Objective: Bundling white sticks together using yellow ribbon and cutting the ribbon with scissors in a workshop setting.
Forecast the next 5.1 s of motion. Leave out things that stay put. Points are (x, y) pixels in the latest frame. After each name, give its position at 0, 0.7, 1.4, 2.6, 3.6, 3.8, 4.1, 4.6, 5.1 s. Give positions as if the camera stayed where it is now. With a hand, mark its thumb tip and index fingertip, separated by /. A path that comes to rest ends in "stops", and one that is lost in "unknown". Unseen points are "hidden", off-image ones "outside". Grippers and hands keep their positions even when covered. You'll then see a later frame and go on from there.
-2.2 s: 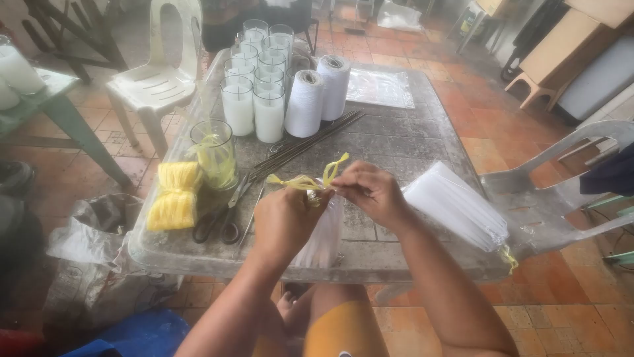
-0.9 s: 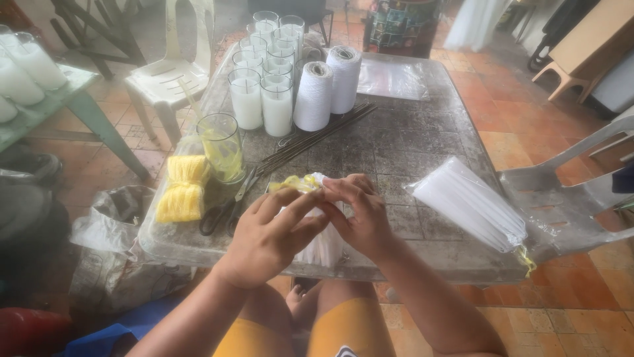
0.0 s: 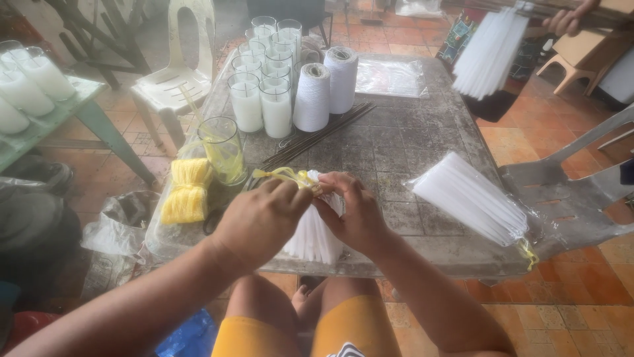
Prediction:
bagged bundle of white sticks tied with yellow ribbon: (313, 226) (302, 221) (306, 215) (307, 216) (307, 215) (304, 216) (302, 219) (307, 217) (291, 218)
black-handled scissors: (243, 190) (243, 190) (243, 190) (243, 190) (243, 190) (243, 190) (243, 190) (243, 190) (229, 204)
left hand: (298, 200)/(296, 205) (303, 202)/(309, 202) (282, 177)/(282, 179) (311, 215)/(319, 215) (302, 207)/(305, 208) (300, 209)/(303, 211) (266, 175)/(271, 178) (306, 215)/(316, 215) (225, 204)/(221, 207)
right hand: (316, 201)/(322, 176) (311, 222)/(317, 205) (336, 210)/(338, 212) (318, 202)/(343, 174) (302, 228)/(318, 218) (307, 209)/(310, 211) (346, 198)/(345, 203) (317, 224)/(316, 218) (320, 206)/(312, 200)

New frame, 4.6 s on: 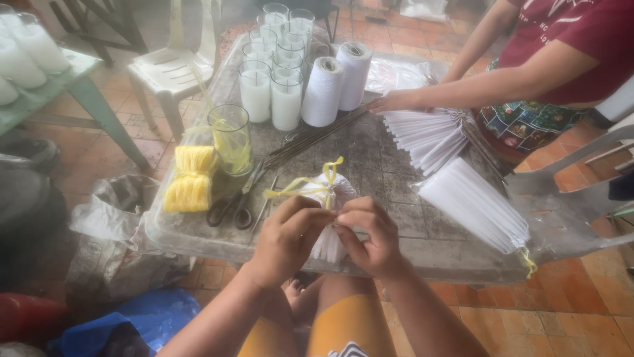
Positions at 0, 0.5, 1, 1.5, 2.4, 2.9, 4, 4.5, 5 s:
bagged bundle of white sticks tied with yellow ribbon: (327, 216) (307, 216) (312, 215) (312, 214) (317, 212) (312, 213) (315, 210) (405, 218) (435, 226)
black-handled scissors: (241, 197) (238, 196) (244, 198) (281, 277) (280, 242) (243, 196) (232, 201) stops
left hand: (325, 214)/(336, 215) (232, 196)/(227, 199) (242, 223)/(234, 221) (266, 310)/(287, 295) (290, 259)/(307, 221) (239, 223)/(231, 212) (228, 110)/(228, 109) (310, 173)/(317, 155) (383, 232)/(415, 216)
right hand: (336, 224)/(337, 218) (338, 206)/(331, 199) (348, 206)/(348, 209) (353, 207)/(349, 212) (349, 205)/(345, 218) (341, 217)/(338, 221) (312, 216)/(334, 166) (439, 214)/(467, 227) (465, 256)/(501, 259)

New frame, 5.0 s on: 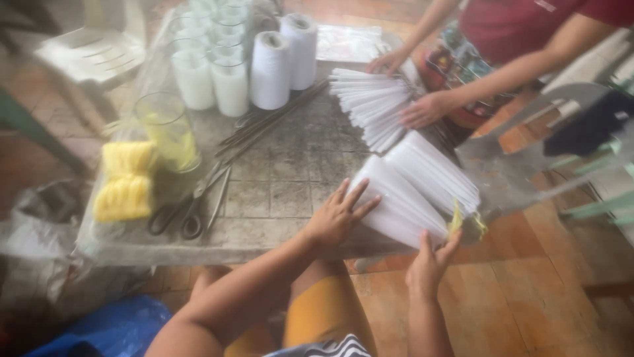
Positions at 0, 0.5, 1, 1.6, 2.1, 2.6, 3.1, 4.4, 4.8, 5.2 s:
bagged bundle of white sticks tied with yellow ribbon: (398, 205) (385, 207) (385, 207) (385, 207) (385, 207) (385, 207) hidden hidden hidden hidden
skein of yellow ribbon: (127, 180) (127, 180) (94, 197) (241, 225) (249, 229) (246, 240) (253, 210) (259, 132) stops
left hand: (349, 216)/(378, 197) (182, 180)/(180, 173) (125, 223)/(46, 201) (217, 237)/(220, 234) (220, 238)/(225, 238) (210, 259)/(218, 260) (2, 193)/outside (179, 287)/(179, 277) (275, 227)/(272, 236) (224, 175)/(233, 158)
right hand: (428, 231)/(460, 229) (410, 244)/(461, 245) (201, 288)/(198, 251) (246, 266)/(253, 210) (261, 253)/(263, 210) (261, 260)/(245, 233) (285, 244)/(271, 194) (196, 263)/(179, 248) (284, 242)/(278, 223) (371, 184)/(361, 180)

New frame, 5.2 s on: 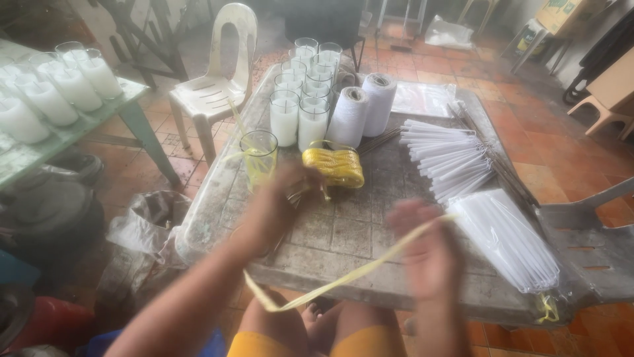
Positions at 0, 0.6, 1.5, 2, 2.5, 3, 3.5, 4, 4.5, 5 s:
cut strip of yellow ribbon: (238, 117) (252, 64) (353, 279) (356, 280) (401, 258) (434, 290) (449, 301) (427, 302) (407, 302) (398, 285)
left hand: (309, 194)/(319, 181) (236, 47)/(239, 54) (379, 266)/(372, 231) (374, 254)/(371, 244) (411, 294)/(405, 299) (418, 344)/(415, 356) (418, 347)/(419, 310) (393, 268)/(397, 256) (360, 244)/(361, 236) (254, 233)/(247, 231)
right hand: (439, 221)/(429, 216) (402, 208)/(388, 208) (376, 243)/(360, 245) (370, 250)/(362, 238) (413, 261)/(392, 267) (430, 224)/(426, 233) (430, 221)/(421, 231) (394, 282)/(411, 213) (387, 259)/(381, 264) (383, 231)/(379, 237)

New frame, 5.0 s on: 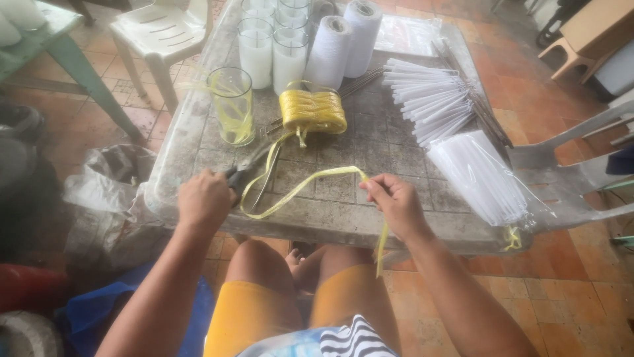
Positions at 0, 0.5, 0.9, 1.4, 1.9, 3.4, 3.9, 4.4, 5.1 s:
black-handled scissors: (241, 176) (224, 283) (301, 239) (304, 232) (178, 182) (193, 181) stops
cut strip of yellow ribbon: (382, 236) (376, 239) (368, 259) (370, 261) (373, 247) (370, 259) (332, 211) (323, 186) (321, 195)
left hand: (229, 193)/(221, 191) (229, 244)/(249, 256) (295, 264)/(300, 227) (296, 252)/(301, 227) (204, 206)/(180, 173) (247, 182)/(262, 187) (315, 209)/(321, 200) (309, 198)/(306, 195) (325, 203)/(315, 194)
right hand: (369, 184)/(363, 191) (359, 190)/(351, 193) (335, 215)/(330, 223) (335, 217)/(328, 224) (385, 186)/(375, 188) (331, 218)/(330, 220) (321, 207)/(320, 204) (364, 178)/(332, 170) (340, 180)/(324, 186)

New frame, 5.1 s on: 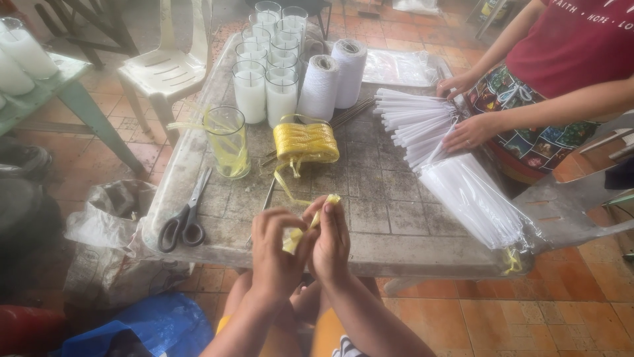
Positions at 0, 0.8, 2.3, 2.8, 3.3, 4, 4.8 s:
black-handled scissors: (188, 213) (188, 213) (188, 207) (179, 230) (272, 277) (293, 242) (257, 242)
cut strip of yellow ribbon: (309, 223) (331, 201) (351, 262) (353, 261) (353, 268) (351, 272) (351, 273)
left hand: (313, 230)/(303, 223) (295, 207)/(302, 197) (189, 219)/(182, 213) (181, 255)/(170, 250) (265, 310)/(270, 289) (287, 272)/(294, 248) (261, 263)/(262, 230)
right hand: (327, 207)/(312, 214) (402, 175)/(394, 179) (329, 216)/(317, 221) (334, 215)/(322, 222) (335, 221)/(321, 229) (331, 228)/(316, 236) (340, 221)/(324, 229)

